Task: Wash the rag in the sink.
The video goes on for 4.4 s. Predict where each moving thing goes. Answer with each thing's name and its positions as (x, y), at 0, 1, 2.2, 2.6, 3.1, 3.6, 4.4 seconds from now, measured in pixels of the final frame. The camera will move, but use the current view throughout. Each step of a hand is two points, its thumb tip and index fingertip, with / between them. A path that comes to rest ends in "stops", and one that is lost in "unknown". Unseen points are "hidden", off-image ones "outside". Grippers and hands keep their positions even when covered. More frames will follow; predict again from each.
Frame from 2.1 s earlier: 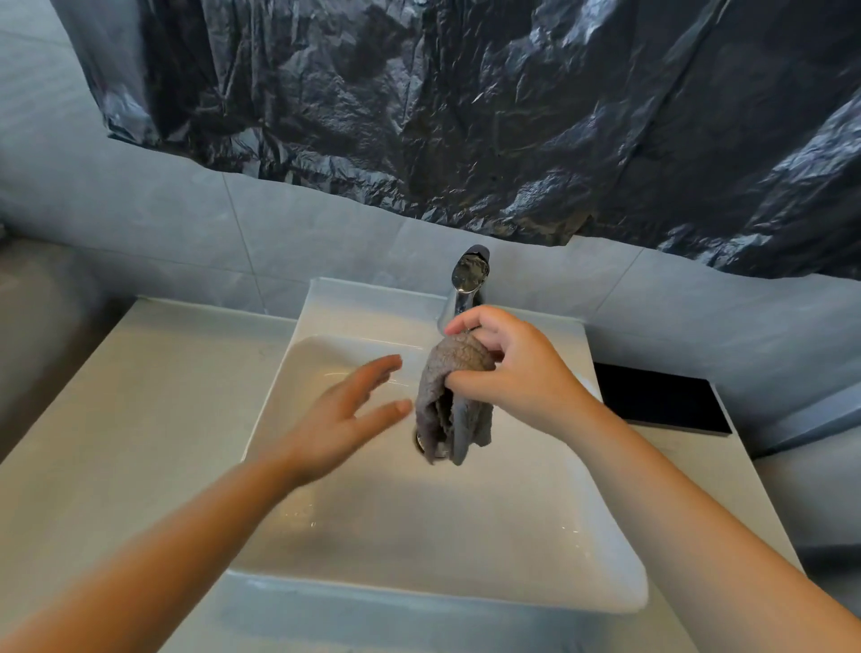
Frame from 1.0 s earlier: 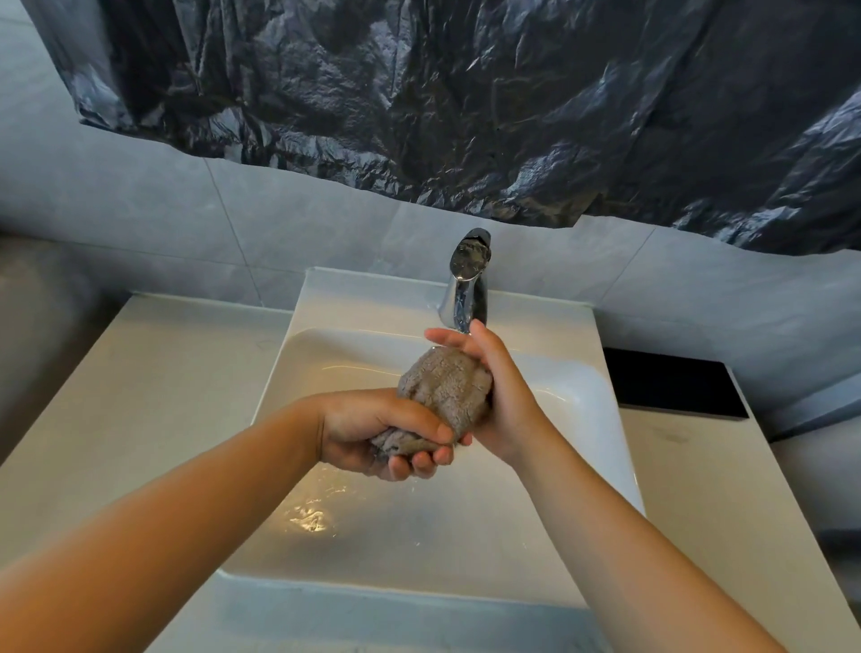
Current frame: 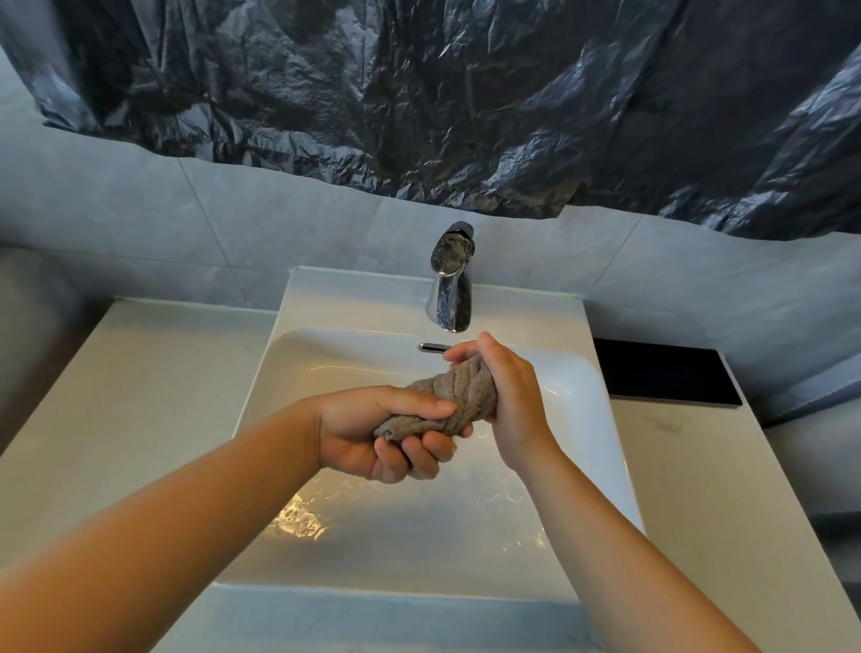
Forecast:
gray-brown rag: (447, 401) (446, 398) (447, 397) (443, 418) (445, 424) (455, 439) (456, 435)
left hand: (457, 417)/(470, 438) (448, 401)/(460, 437) (459, 423)/(444, 434) (470, 436)/(462, 463) (436, 447)/(432, 441) (438, 437)/(441, 415) (453, 481)/(435, 471)
right hand: (479, 335)/(444, 361) (503, 354)/(479, 326) (483, 364)/(461, 351) (494, 361)/(458, 359) (458, 376)/(472, 425) (463, 416)/(470, 451) (469, 382)/(458, 426)

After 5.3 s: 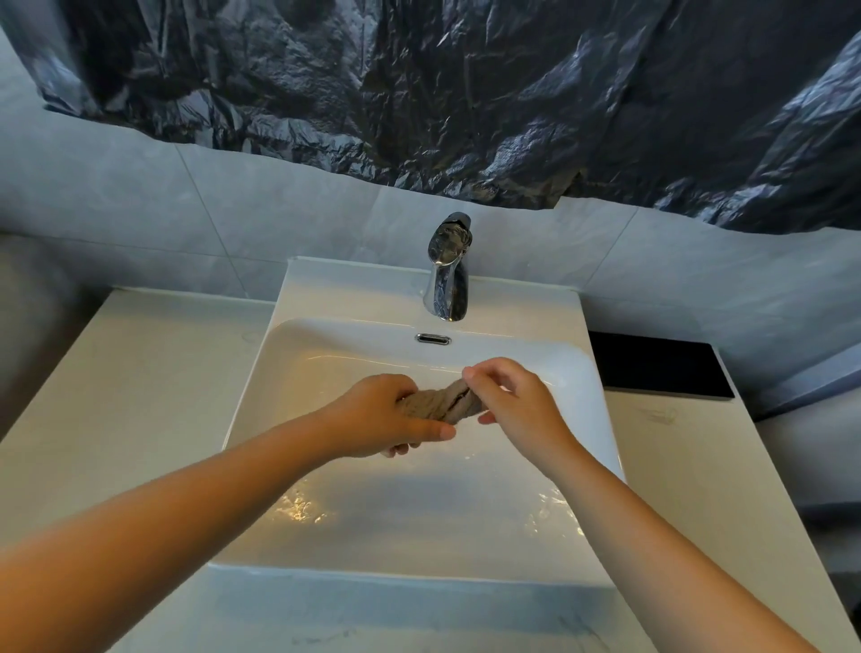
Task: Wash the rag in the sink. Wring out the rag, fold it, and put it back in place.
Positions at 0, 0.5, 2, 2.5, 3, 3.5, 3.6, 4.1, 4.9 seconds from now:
gray-brown rag: (441, 403) (450, 449) (459, 469) (517, 501) (801, 612) outside outside (859, 536) (834, 467)
left hand: (458, 429)/(428, 417) (434, 431)/(432, 416) (423, 436)/(437, 447) (486, 446)/(492, 461) (796, 586)/(735, 561) (847, 601)/(788, 585) (826, 563)/(771, 568) (822, 496)/(776, 499) (828, 448)/(792, 455)
right hand: (465, 372)/(462, 385) (466, 403)/(476, 394) (439, 496)/(476, 478) (548, 497)/(560, 497) (850, 599)/outside outside outside outside outside

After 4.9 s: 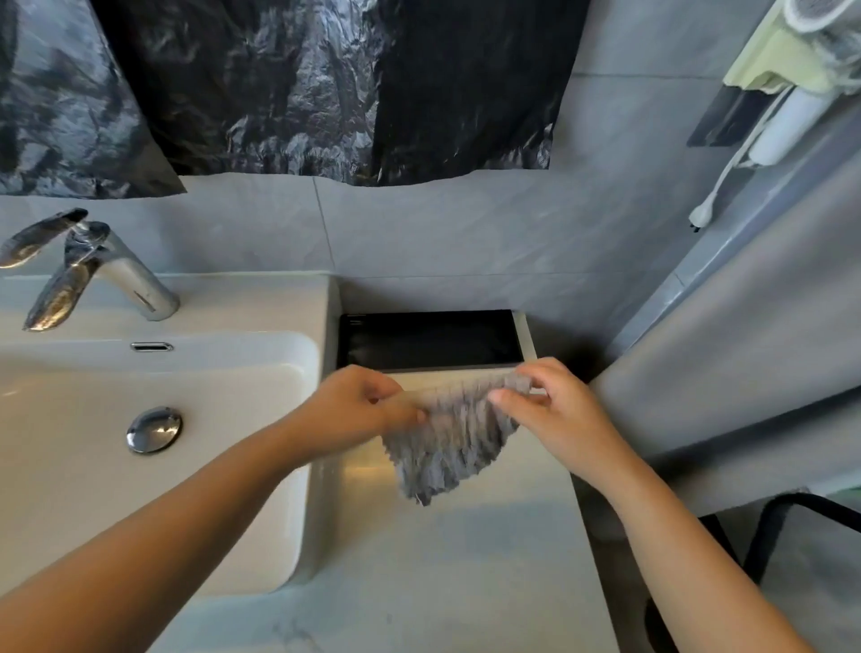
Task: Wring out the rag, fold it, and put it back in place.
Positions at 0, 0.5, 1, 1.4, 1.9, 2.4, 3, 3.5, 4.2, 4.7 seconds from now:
gray-brown rag: (449, 434) (451, 414) (426, 390) (307, 466) (268, 332) (291, 303) (290, 316) (295, 320) (386, 314) (475, 327)
left hand: (431, 414)/(412, 426) (418, 372)/(413, 367) (395, 349)/(407, 347) (288, 451)/(292, 432) (239, 319)/(241, 305) (276, 316)/(259, 288) (268, 355)/(268, 342) (269, 315)/(246, 321) (352, 310)/(342, 308) (438, 315)/(438, 327)
right hand: (492, 390)/(497, 399) (507, 350)/(501, 384) (471, 372)/(456, 354) (358, 463)/(347, 440) (308, 331)/(310, 303) (318, 301)/(344, 282) (317, 326)/(333, 306) (319, 308)/(324, 308) (419, 307)/(426, 300) (502, 325)/(504, 323)

